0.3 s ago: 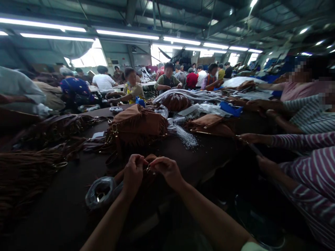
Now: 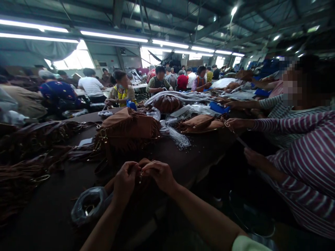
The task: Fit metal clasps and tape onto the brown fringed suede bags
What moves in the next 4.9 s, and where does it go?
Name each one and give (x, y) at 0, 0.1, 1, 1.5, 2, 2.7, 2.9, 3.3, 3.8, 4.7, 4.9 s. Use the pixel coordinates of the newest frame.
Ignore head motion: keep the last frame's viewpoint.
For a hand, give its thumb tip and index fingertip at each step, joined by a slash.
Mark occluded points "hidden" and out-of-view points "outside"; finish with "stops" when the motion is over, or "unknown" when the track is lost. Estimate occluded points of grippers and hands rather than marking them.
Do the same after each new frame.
left hand: (138, 164)/(137, 165) (139, 165)/(138, 165) (142, 167)/(141, 167) (143, 168)/(142, 168) (143, 169)/(143, 169) (142, 170)/(142, 169) (141, 169)/(142, 169) (141, 170)/(142, 170) (142, 169)/(144, 169) (143, 172)/(146, 171) (143, 172)/(145, 170)
right hand: (146, 170)/(142, 170) (145, 171)/(140, 171) (151, 163)/(146, 164) (152, 158)/(149, 159) (146, 167)/(144, 171) (144, 169)/(144, 172) (144, 170)/(144, 173) (143, 172)/(140, 173) (143, 171)/(143, 171) (145, 172)/(147, 171) (145, 172)/(146, 171)

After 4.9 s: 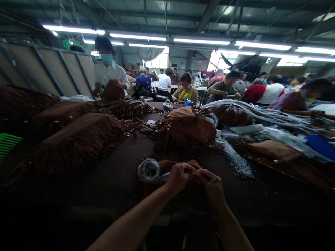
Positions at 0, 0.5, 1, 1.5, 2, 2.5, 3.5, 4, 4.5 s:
brown fringed suede bag: (176, 174) (175, 176) (168, 186) (162, 192) (165, 180) (169, 170) (173, 171) stops
coiled strap in plastic wrap: (149, 171) (149, 171) (150, 171) (157, 153) (162, 161) (182, 198) (170, 238) outside (193, 226)
left hand: (195, 172)/(196, 172) (198, 175)/(192, 170) (147, 171)/(151, 164) (152, 151)/(151, 147) (161, 157)/(156, 157) (179, 209)/(176, 198) (162, 162)/(164, 162) (160, 164)/(164, 163) (160, 165)/(164, 164)
right hand: (196, 174)/(195, 173) (194, 175)/(194, 175) (194, 178)/(193, 170) (182, 186)/(186, 166) (181, 164)/(188, 152) (187, 194)/(187, 182) (172, 222)/(162, 209) (202, 250)/(187, 224) (193, 213)/(183, 198)

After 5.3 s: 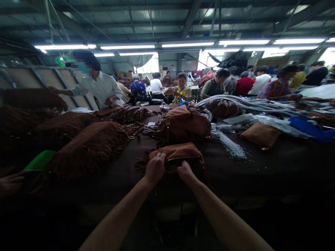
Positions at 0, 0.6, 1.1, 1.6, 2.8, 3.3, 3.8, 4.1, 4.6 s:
brown fringed suede bag: (175, 157) (172, 158) (173, 156) (174, 157) (175, 163) (178, 161) (191, 159) (218, 146) hidden
left hand: (163, 160)/(167, 158) (151, 178)/(150, 174) (152, 177)/(153, 176) (145, 173)/(146, 174) (144, 176)/(146, 177) (155, 165)/(149, 164) (164, 162)/(163, 164) (192, 152)/(191, 148) (228, 127)/(224, 122)
right hand: (175, 165)/(174, 164) (169, 171)/(170, 174) (160, 179)/(160, 177) (168, 170)/(169, 170) (203, 181)/(206, 182) (194, 167)/(196, 165) (210, 167)/(206, 164) (240, 156)/(235, 148) unknown

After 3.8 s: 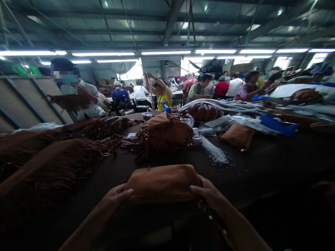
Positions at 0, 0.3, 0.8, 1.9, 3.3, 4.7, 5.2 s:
brown fringed suede bag: (163, 183) (191, 164) hidden (235, 136) stops
brown fringed suede bag: (158, 121) (158, 121) (158, 121) (140, 167) (148, 173) (150, 174) (146, 180)
left hand: (137, 188)/(139, 188) (167, 171)/(169, 164) (207, 134)/(203, 129) (157, 150)/(158, 153) (172, 191)/(171, 189) (150, 182)/(154, 173) (149, 175)/(153, 174)
right hand: (190, 185)/(188, 179) (219, 167)/(215, 157) unknown

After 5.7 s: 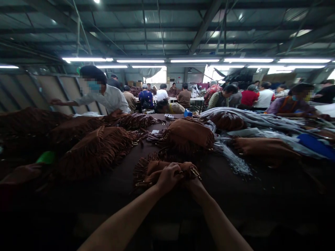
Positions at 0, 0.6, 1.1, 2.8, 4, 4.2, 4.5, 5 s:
left hand: (182, 175)/(181, 174) (188, 179)/(189, 182) (187, 179)/(186, 178) (188, 180)/(186, 178) (187, 173)/(188, 173) (183, 167)/(181, 169) (183, 166)/(180, 169) (176, 156)/(175, 161)
right hand: (180, 177)/(180, 169) (192, 175)/(189, 174) (218, 149)/(217, 151) (238, 132)/(238, 134) (185, 177)/(187, 175) (182, 171)/(183, 167) stops

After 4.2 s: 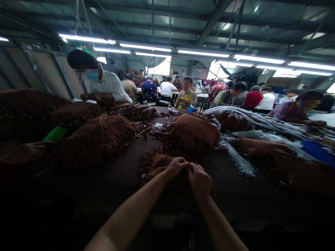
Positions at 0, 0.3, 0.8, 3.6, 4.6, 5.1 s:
left hand: (191, 164)/(189, 166) (191, 163)/(187, 165) (184, 152)/(182, 157) unknown

